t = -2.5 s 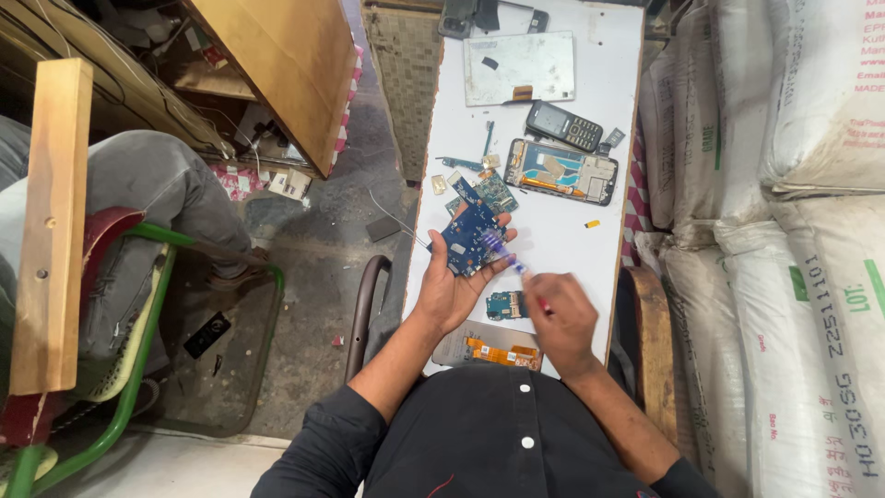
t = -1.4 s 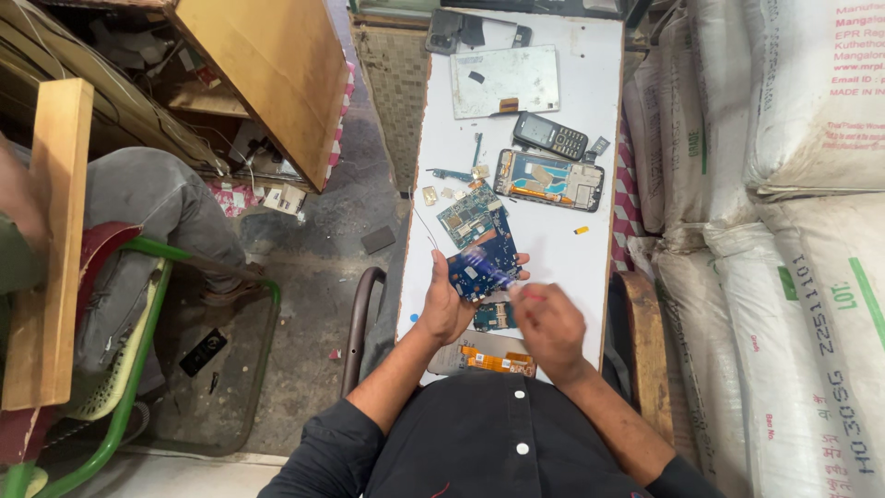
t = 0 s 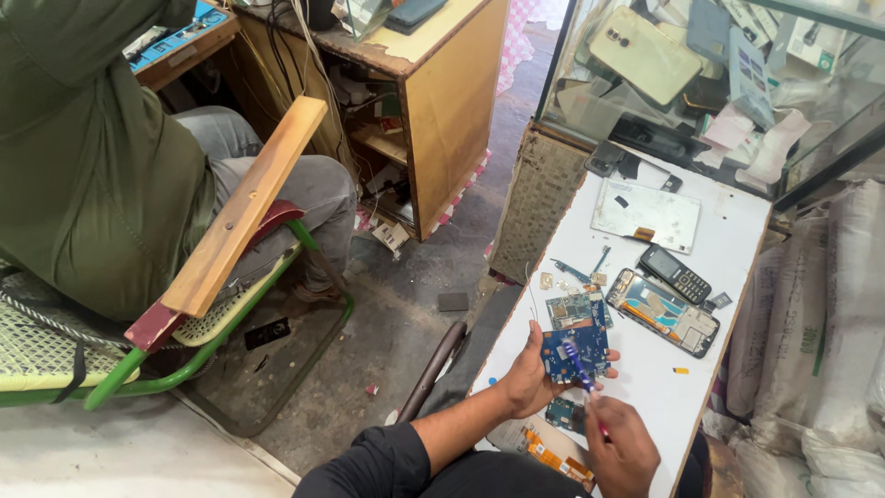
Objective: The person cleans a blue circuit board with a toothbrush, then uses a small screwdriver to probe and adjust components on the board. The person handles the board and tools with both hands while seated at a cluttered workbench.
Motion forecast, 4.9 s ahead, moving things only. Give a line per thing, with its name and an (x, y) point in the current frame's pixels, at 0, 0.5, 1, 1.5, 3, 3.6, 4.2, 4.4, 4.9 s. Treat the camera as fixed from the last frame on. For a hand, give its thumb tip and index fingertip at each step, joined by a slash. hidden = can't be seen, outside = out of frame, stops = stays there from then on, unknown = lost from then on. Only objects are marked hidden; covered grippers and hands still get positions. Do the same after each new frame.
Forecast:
blue and pink toothbrush: (589, 389) (599, 386) (611, 386) (607, 387) (599, 380) stops

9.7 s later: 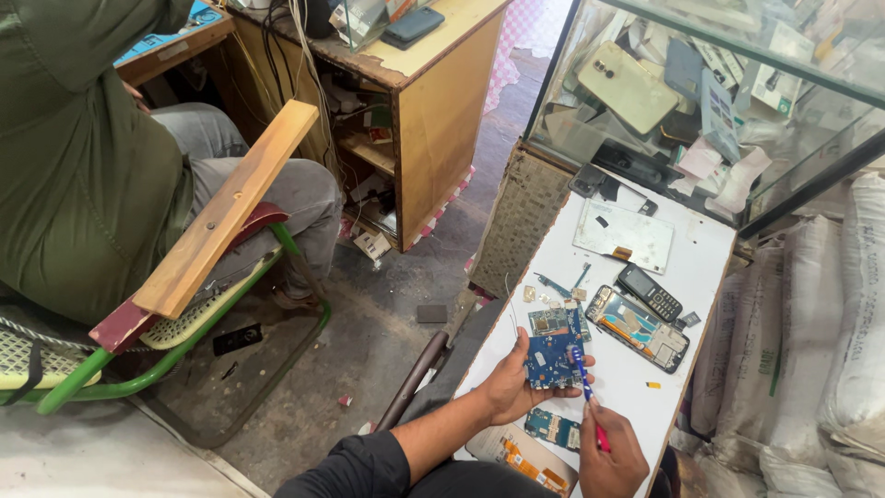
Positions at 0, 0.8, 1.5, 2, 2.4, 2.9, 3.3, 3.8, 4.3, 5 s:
blue and pink toothbrush: (589, 396) (583, 397) (570, 400) (576, 402) stops
left hand: (516, 325)/(568, 326) (515, 327)/(571, 331) (517, 326)/(571, 328) (516, 325)/(571, 329) (529, 341)/(575, 342) (530, 343)/(576, 342) (523, 338)/(577, 340) stops

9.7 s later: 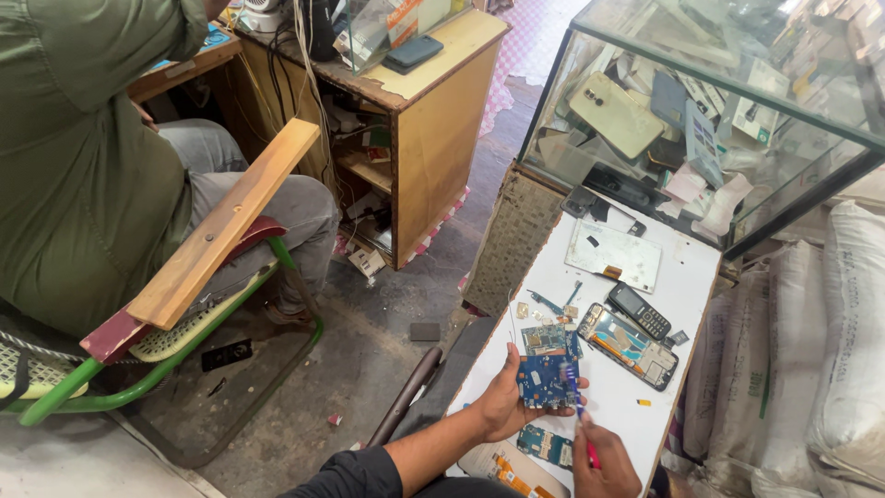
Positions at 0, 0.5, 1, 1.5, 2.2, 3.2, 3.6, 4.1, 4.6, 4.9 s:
blue and pink toothbrush: (581, 412) (582, 414) (582, 415) (557, 418) (578, 410) (567, 416) (563, 411) (600, 409) (567, 415) (577, 418)
left hand: (505, 340)/(567, 351) (508, 342)/(567, 350) (510, 343)/(565, 353) (519, 355)/(573, 364) (534, 370)/(570, 368) (516, 356)/(563, 361) (514, 345)/(566, 359) (521, 349)/(568, 364) (534, 375)/(567, 365) (565, 422)/(570, 359)
right hand: (574, 429)/(577, 420) (576, 431)/(582, 425) (579, 427)/(582, 427) (561, 432)/(568, 434) (572, 428)/(578, 422) (564, 427)/(568, 425) (560, 426)/(567, 428) (594, 423)/(601, 415) (566, 430)/(574, 422) (575, 431)/(585, 420)

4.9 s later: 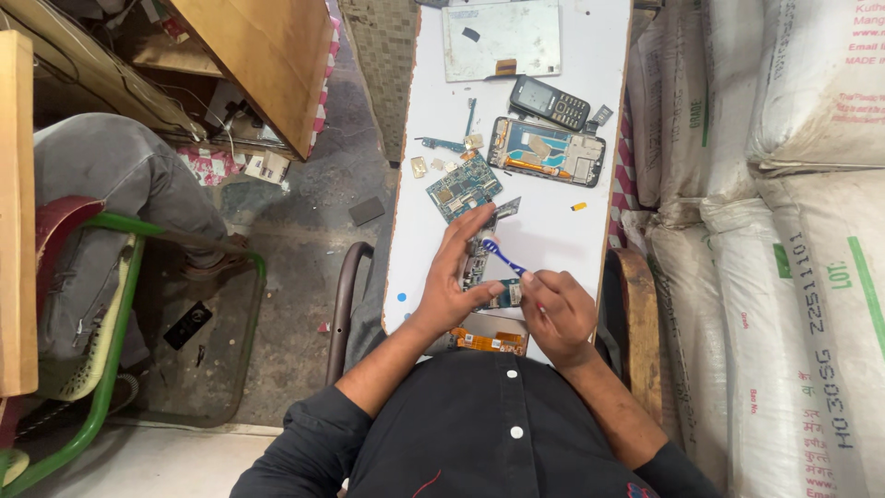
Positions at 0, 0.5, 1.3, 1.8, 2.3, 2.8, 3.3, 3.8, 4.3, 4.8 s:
blue circuit board: (480, 249) (465, 239) (478, 237) (479, 238) (471, 240) (482, 242) (483, 245) (478, 247) (467, 242) (461, 238)
blue and pink toothbrush: (519, 271) (515, 259) (546, 244) (535, 245) (529, 250) (517, 257) (510, 268) (498, 264) (507, 255) (503, 259)
left hand: (503, 288)/(488, 211) (496, 295)/(460, 199) (511, 282)/(468, 201) (506, 267)/(472, 201) (476, 229)/(478, 210) (444, 217)/(487, 199) (445, 223)/(488, 199) (441, 222)/(490, 200) (420, 212)/(480, 200) (410, 208)/(469, 194)
right hand: (523, 281)/(525, 272) (519, 275)/(520, 260) (547, 259)/(552, 251) (537, 260)/(541, 248) (533, 265)/(538, 255) (518, 267)/(526, 262) (506, 276)/(512, 282) (504, 280)/(503, 271) (513, 267)/(516, 267) (507, 270)/(511, 270)

